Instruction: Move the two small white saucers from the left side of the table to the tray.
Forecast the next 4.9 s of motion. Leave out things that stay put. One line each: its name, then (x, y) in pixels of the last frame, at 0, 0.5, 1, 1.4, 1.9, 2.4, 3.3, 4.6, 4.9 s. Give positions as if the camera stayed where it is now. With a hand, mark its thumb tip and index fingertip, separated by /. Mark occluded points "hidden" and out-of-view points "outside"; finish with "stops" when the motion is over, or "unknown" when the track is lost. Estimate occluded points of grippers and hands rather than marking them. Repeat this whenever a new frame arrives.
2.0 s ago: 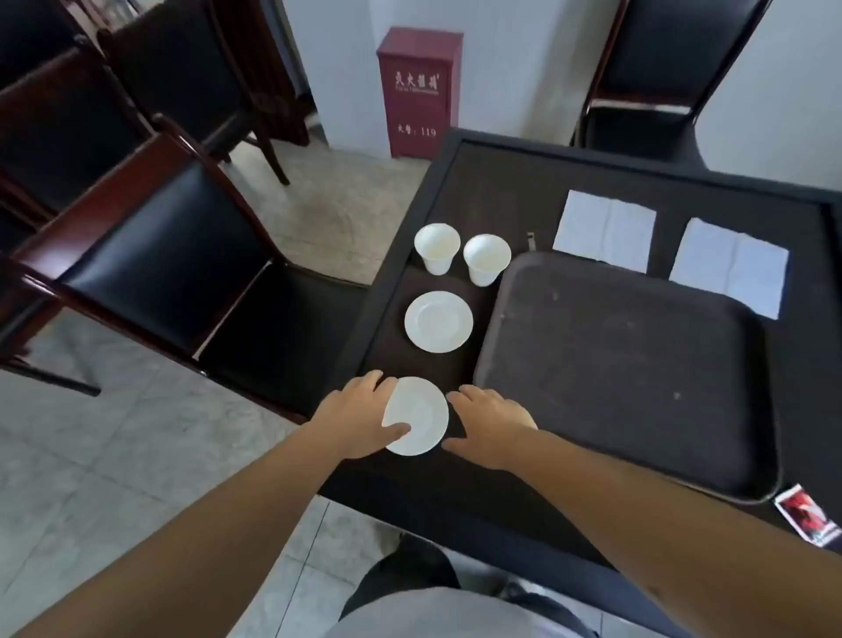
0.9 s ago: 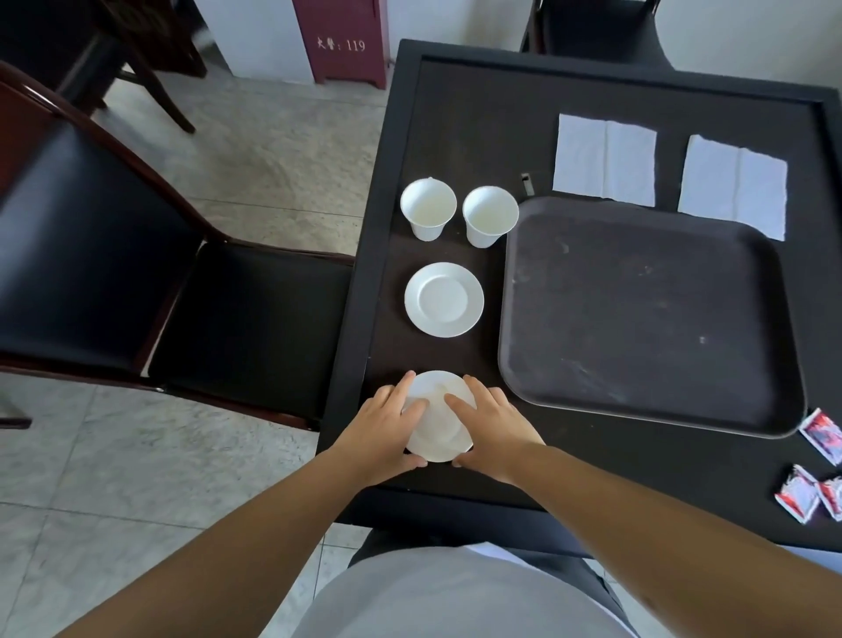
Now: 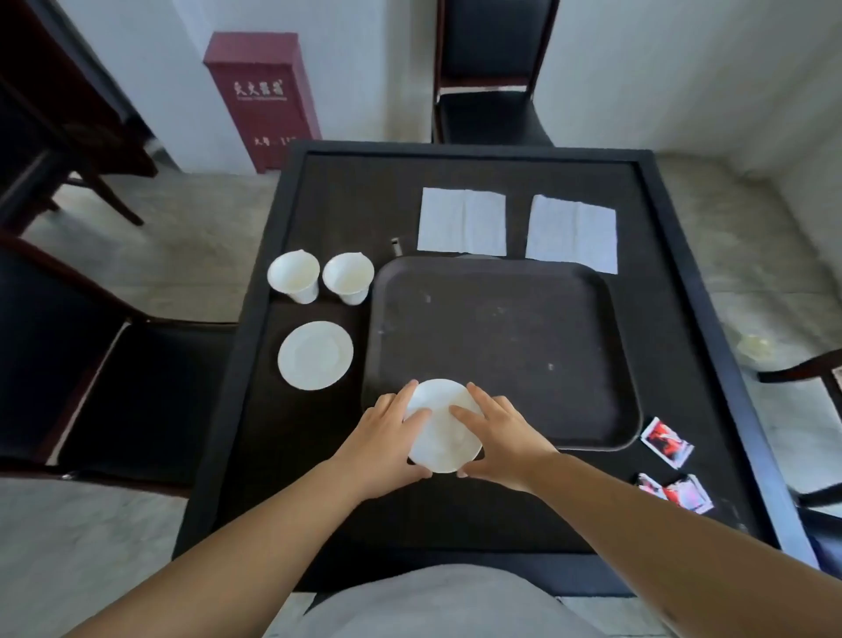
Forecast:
small white saucer: (442, 425) (528, 352) (546, 315) stops
left hand: (431, 465)/(429, 410) (514, 386)/(515, 340) (536, 344)/(535, 307) (536, 339)/(531, 301) (537, 344)/(533, 293) (484, 372)/(475, 325) (301, 403)/(292, 382) (299, 388)/(305, 341) (297, 398)/(301, 351)
right hand: (458, 468)/(451, 402) (541, 390)/(536, 339) (557, 347)/(553, 308) (550, 345)/(551, 306) (557, 356)/(565, 304) (518, 383)/(521, 332) (344, 406)/(350, 377) (317, 392)/(322, 339) (318, 401)/(321, 344)

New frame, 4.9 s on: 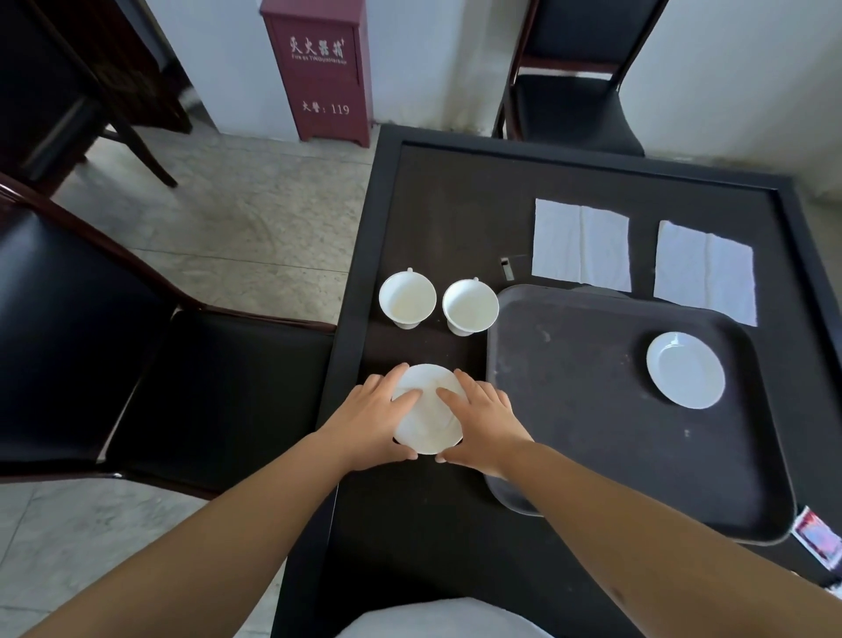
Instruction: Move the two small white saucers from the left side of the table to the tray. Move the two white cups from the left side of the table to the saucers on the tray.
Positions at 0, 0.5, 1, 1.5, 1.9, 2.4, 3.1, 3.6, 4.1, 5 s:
small white saucer: (428, 409) (499, 427) (582, 412) (577, 361) (568, 357) (571, 356) stops
white cup: (470, 306) (470, 306) (470, 306) (470, 306) (470, 306) (470, 306) (470, 306) (470, 306) (468, 307) (570, 351)
left hand: (416, 450)/(418, 391) (491, 475)/(487, 411) (575, 453)/(569, 393) (567, 398)/(564, 348) (557, 393)/(555, 345) (558, 394)/(557, 342) (501, 385)/(498, 356) (457, 339)/(452, 290) (452, 331)/(460, 275) (559, 387)/(562, 315)
right hand: (437, 454)/(438, 384) (508, 477)/(507, 399) (591, 460)/(589, 387) (586, 402)/(584, 343) (578, 396)/(573, 341) (579, 396)/(577, 338) (537, 397)/(547, 386) (481, 348)/(493, 320) (465, 338)/(480, 280) (566, 391)/(567, 325)

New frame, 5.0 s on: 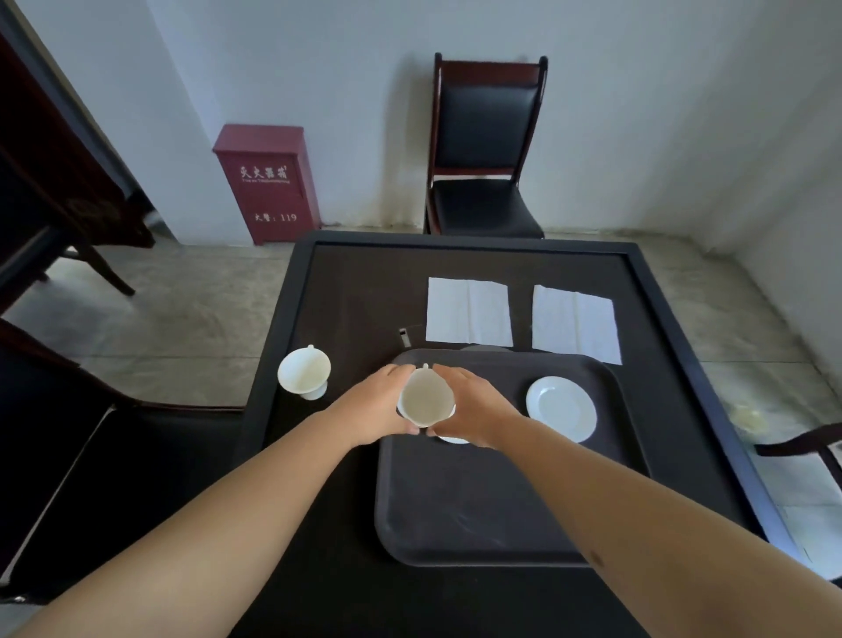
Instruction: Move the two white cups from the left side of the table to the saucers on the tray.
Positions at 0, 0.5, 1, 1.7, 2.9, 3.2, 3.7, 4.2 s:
white cup: (426, 397) (541, 411) (574, 399) stops
left hand: (420, 431)/(421, 369) (538, 439)/(530, 377) (569, 422)/(559, 369) (567, 422)/(555, 371) (523, 435)/(506, 388) (462, 453)/(445, 404) (332, 445)/(319, 401) (289, 395)/(285, 361)
right hand: (422, 433)/(421, 376) (545, 447)/(544, 381) (579, 427)/(576, 370) (578, 423)/(575, 368) (563, 454)/(562, 393) (505, 461)/(504, 392) (378, 451)/(378, 389) (316, 395)/(333, 347)

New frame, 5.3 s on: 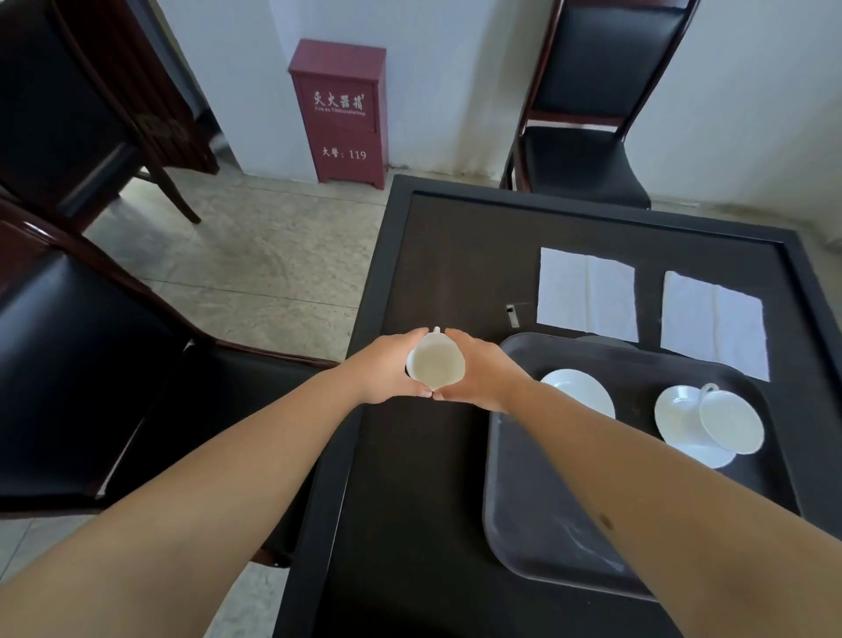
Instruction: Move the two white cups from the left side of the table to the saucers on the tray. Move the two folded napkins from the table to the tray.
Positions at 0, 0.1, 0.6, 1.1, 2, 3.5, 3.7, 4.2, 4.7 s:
white cup: (435, 362) (451, 370) (565, 409) (608, 402) (589, 401) stops
white paper napkin: (587, 293) (587, 293) (587, 293) (587, 293) (587, 293) (587, 293) (583, 290) (569, 289) (563, 294)
left hand: (432, 395)/(434, 343) (448, 405)/(451, 352) (562, 451)/(567, 378) (604, 437)/(600, 367) (588, 431)/(580, 368) (564, 318)/(564, 299) (561, 328)/(558, 311) (575, 314)/(562, 302) (566, 311)/(549, 298)
right hand: (426, 398)/(433, 341) (442, 407)/(448, 347) (567, 455)/(564, 382) (615, 445)/(613, 370) (599, 439)/(593, 374) (601, 334)/(607, 316) (598, 323)/(608, 311) (600, 293)/(609, 273) (616, 278)/(611, 266)

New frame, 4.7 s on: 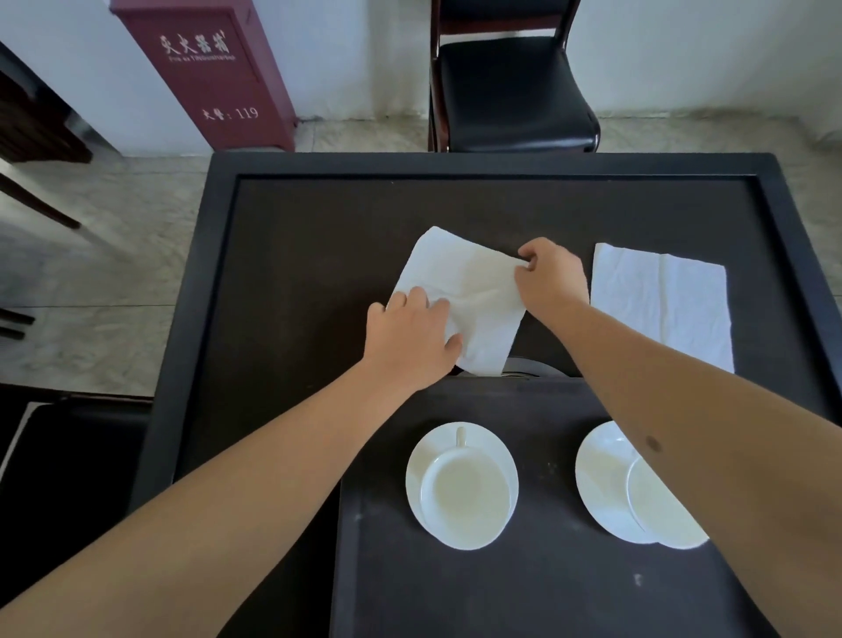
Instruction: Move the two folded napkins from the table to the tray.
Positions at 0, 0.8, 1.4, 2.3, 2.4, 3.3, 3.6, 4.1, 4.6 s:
white paper napkin: (459, 300) (459, 315) (459, 331) (457, 331) (459, 328) (483, 622) (489, 615) (482, 610) (480, 610)
left hand: (456, 331)/(436, 311) (438, 253)/(440, 258) (422, 338)/(415, 330) (418, 296)/(417, 301) (416, 303)/(417, 308) outside/(420, 634) outside/(417, 599) (410, 636)/(401, 583) outside/(391, 580)
right hand: (529, 267)/(524, 247) (513, 285)/(512, 280) (485, 361)/(494, 342) (506, 326)/(508, 303) (503, 327)/(502, 324) (559, 636)/(551, 632) (559, 633)/(553, 635) (568, 624)/outside (573, 621)/(579, 603)

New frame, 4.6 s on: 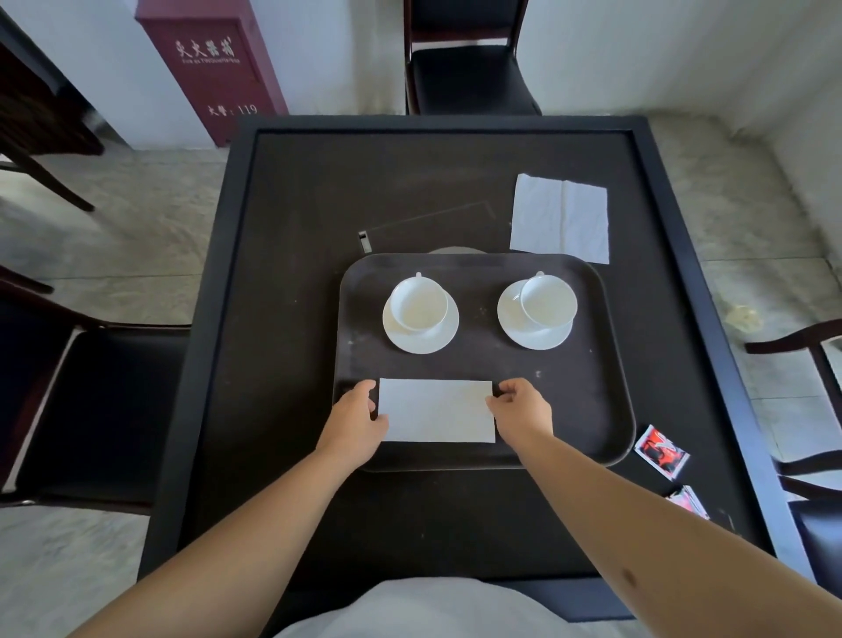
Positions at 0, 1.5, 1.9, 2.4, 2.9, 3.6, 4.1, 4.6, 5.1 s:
white paper napkin: (435, 410) (461, 400) stops
white paper napkin: (560, 218) (560, 218) (560, 220) (541, 208) (539, 207) (525, 216) (522, 230) stops
left hand: (384, 414)/(373, 379) (544, 252)/(543, 223) (529, 237)/(533, 224) (537, 244)/(534, 236) (517, 227)/(518, 208) (522, 228)/(513, 223) (502, 194)/(512, 169) (504, 194)/(509, 190) (512, 238)/(501, 233)
right hand: (493, 397)/(498, 388) (592, 266)/(599, 248) (584, 243)/(595, 236) (574, 224)/(585, 219) (531, 234)/(535, 240) (548, 229)/(552, 225) (560, 202)/(561, 173) (558, 198)/(556, 186) (552, 245)/(552, 228)

